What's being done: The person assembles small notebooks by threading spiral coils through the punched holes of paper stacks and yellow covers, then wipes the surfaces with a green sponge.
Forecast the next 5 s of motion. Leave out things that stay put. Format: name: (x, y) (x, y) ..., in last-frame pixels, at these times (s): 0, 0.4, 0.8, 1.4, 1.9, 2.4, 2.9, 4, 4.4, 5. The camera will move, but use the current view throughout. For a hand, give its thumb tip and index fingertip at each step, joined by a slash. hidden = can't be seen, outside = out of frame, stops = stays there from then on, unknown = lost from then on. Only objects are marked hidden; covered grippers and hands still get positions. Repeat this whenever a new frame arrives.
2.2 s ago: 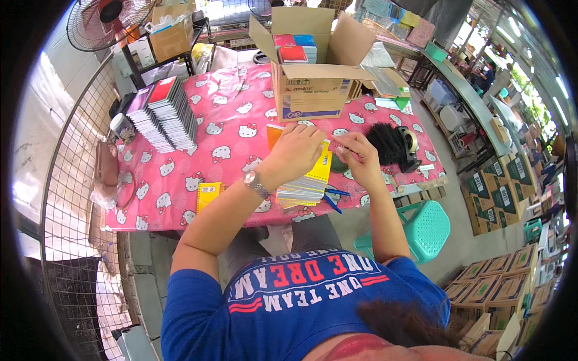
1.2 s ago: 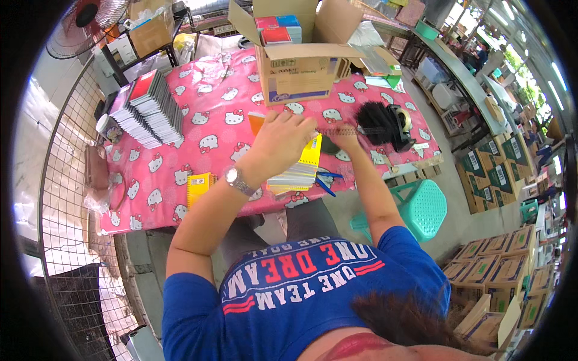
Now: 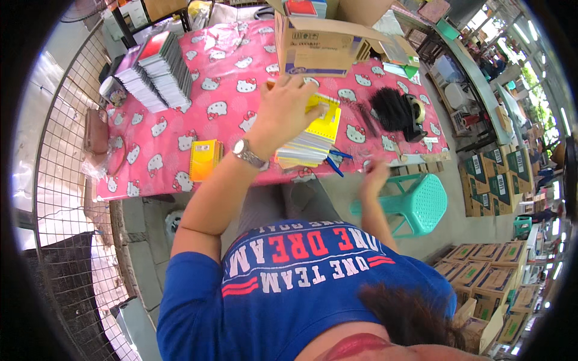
green sponge: hidden hidden hidden hidden (347, 107) (365, 90) (343, 91) hidden hidden hidden
blue-handled pliers: (335, 160) (335, 160) (335, 160) (335, 160) (335, 160) (335, 160) (335, 160) (345, 158) (308, 104) (317, 116)
small yellow notebook: (314, 110) (318, 114) (322, 111) (331, 112) (329, 114) (329, 112) (333, 108) (326, 86) (325, 91) (291, 78)
black spiral coil: (336, 101) (341, 109) (346, 113) (349, 117) (352, 122) (333, 110) (329, 99) (317, 75) (322, 82) (293, 67)
left hand: (322, 109)/(312, 93) (322, 112)/(312, 94) (319, 113)/(311, 95) (320, 114)/(315, 95) (319, 114)/(314, 97) (321, 112)/(316, 93) (315, 105)/(311, 88) (293, 85)/(291, 79) (293, 94)/(296, 84) (263, 98)/(262, 85)
right hand: (375, 159)/(366, 160) (297, 199)/(287, 183) (316, 210)/(311, 200) (327, 217)/(319, 204) (355, 96)/(329, 100) (354, 93)/(331, 99) (354, 81)/(329, 86) (341, 158)/(352, 146) (304, 122)/(315, 96) (327, 115)/(325, 103)

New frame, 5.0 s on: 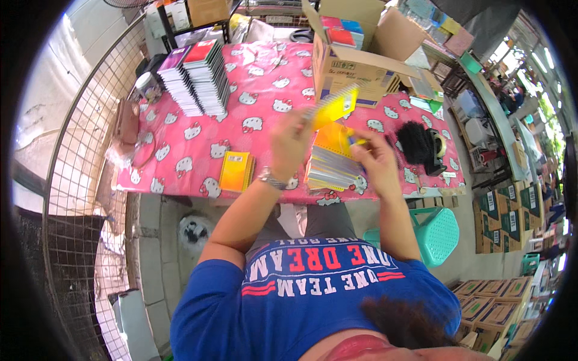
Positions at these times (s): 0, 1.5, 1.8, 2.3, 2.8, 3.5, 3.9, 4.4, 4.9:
green sponge: hidden hidden hidden hidden hidden (388, 131) (385, 125) (369, 160) (369, 160)
blue-handled pliers: (354, 144) (374, 185) stops
small yellow notebook: (334, 107) (244, 165) stops
small yellow notebook: (332, 141) (343, 145) (344, 142) (345, 147) (344, 146) (353, 142) (351, 140) (343, 142) (348, 140)
black spiral coil: hidden (381, 140) (386, 140) (387, 143) (387, 152) (387, 147) (380, 142) (380, 147) (374, 135)
left hand: (302, 121)/(302, 109) (347, 134)/(349, 128) (359, 133)/(355, 124) (366, 144)/(369, 131) (366, 143)/(365, 134) (361, 141)/(354, 126) (344, 131)/(341, 116) (347, 137)/(340, 123) (349, 135)/(342, 118)
right hand: (359, 144)/(357, 133) (380, 144)/(378, 131) (381, 142)/(379, 130) (388, 136)/(382, 123) (333, 152)/(339, 143) (411, 132)/(383, 124) (403, 127)/(377, 113) (362, 137)/(364, 141) (369, 139)/(378, 132)

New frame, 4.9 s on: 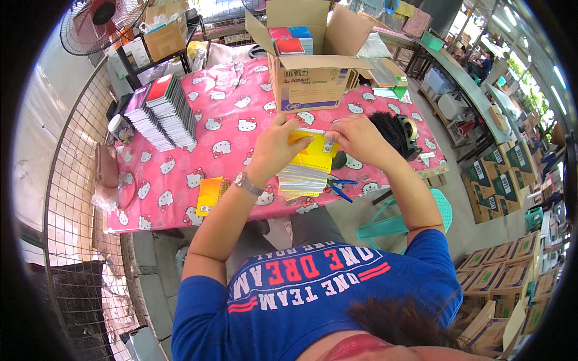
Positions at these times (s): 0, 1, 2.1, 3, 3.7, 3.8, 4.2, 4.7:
green sponge: (339, 161) (343, 169) (335, 124) (339, 155) stops
blue-handled pliers: (339, 187) (339, 187) (339, 187) (369, 167) (305, 145) (304, 146) (302, 158) (336, 192)
small yellow notebook: (313, 145) (323, 149) (318, 145) (310, 132) (313, 126) (313, 127) (307, 121) (209, 199)
black spiral coil: (332, 135) (338, 145) (323, 138) (312, 118) (311, 115) (312, 117) (304, 113) hidden
left hand: (308, 141)/(298, 127) (314, 143)/(305, 128) (307, 140)/(301, 129) (297, 122)/(291, 119) (290, 128)/(289, 120) (288, 130)/(288, 122) (278, 133)/(280, 125) (197, 209)/(192, 206)
right hand: (328, 141)/(336, 131) (333, 157)/(341, 148) (352, 127)/(325, 114) (356, 171)/(364, 158) (304, 153)/(309, 129) (303, 154)/(307, 129) (302, 157)/(299, 140) (334, 178)/(340, 171)

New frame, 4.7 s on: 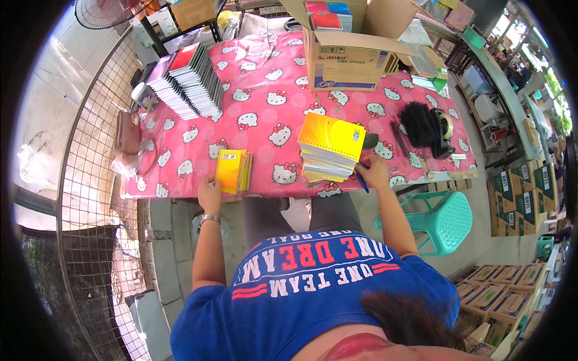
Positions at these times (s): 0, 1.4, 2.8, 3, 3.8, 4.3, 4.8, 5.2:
green sponge: (370, 141) (370, 141) (382, 117) (383, 119) (365, 106) (356, 100) (368, 139) (368, 139)
blue-handled pliers: (361, 177) (365, 174) (365, 174) (365, 174) (365, 174) (365, 174) (359, 167) (374, 140)
small yellow notebook: (331, 136) (347, 132) (345, 131) (346, 132) (345, 127) (345, 127) (341, 115) (345, 112)
black spiral coil: hidden (379, 129) (377, 136) (372, 134) (362, 123) (356, 119) (341, 101) (347, 97)
left hand: (216, 179)/(211, 177) (354, 124)/(352, 111) (353, 135)/(343, 116) (353, 136)/(344, 116) (337, 119)/(329, 101) (335, 117)/(329, 103) (323, 108)/(320, 101) (324, 106)/(321, 98)
right hand: (361, 163)/(368, 156) (372, 130)/(370, 118) (408, 123)/(375, 110) (392, 128)/(364, 114) (374, 117)/(351, 104) (366, 112)/(346, 98) (351, 163)/(365, 143) (368, 150)/(385, 130)

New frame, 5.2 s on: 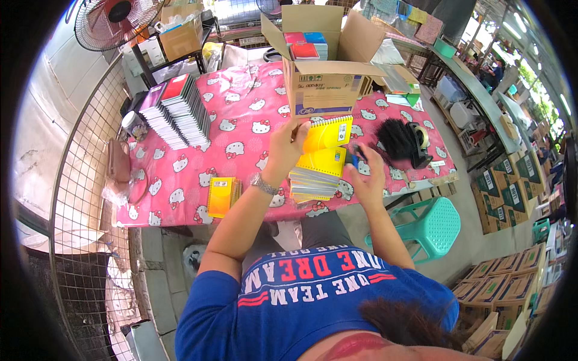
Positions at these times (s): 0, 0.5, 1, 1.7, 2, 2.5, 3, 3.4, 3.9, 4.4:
green sponge: (350, 158) (350, 158) (350, 158) (350, 158) (350, 158) (350, 158) (350, 158) (340, 157) (333, 157) (343, 141)
blue-handled pliers: (356, 157) (318, 153) (352, 182) (347, 193) stops
small yellow notebook: (328, 134) (329, 131) (222, 189) stops
black spiral coil: (329, 121) (326, 123) (222, 169) hidden hidden hidden hidden hidden hidden hidden
black spiral coil: hidden hidden hidden (377, 148) (382, 143) (358, 144) (355, 150) (345, 156) (360, 184) (345, 155)
left hand: (309, 130)/(305, 123) (302, 135)/(305, 127) (210, 164)/(211, 158) (315, 172)/(323, 159) (328, 176)/(335, 167) (331, 147)/(328, 140) (332, 148)/(328, 141) (329, 157)/(329, 143) (328, 156)/(327, 149) (327, 156)/(321, 143)
right hand: (351, 167)/(365, 147) (317, 161)/(319, 142) (350, 183)/(352, 171) (378, 156)/(378, 154) (402, 140)/(400, 133) (354, 149)/(350, 140) (351, 157)/(346, 145) (341, 150)/(335, 131) (331, 157)/(341, 149) (359, 151)/(335, 135)

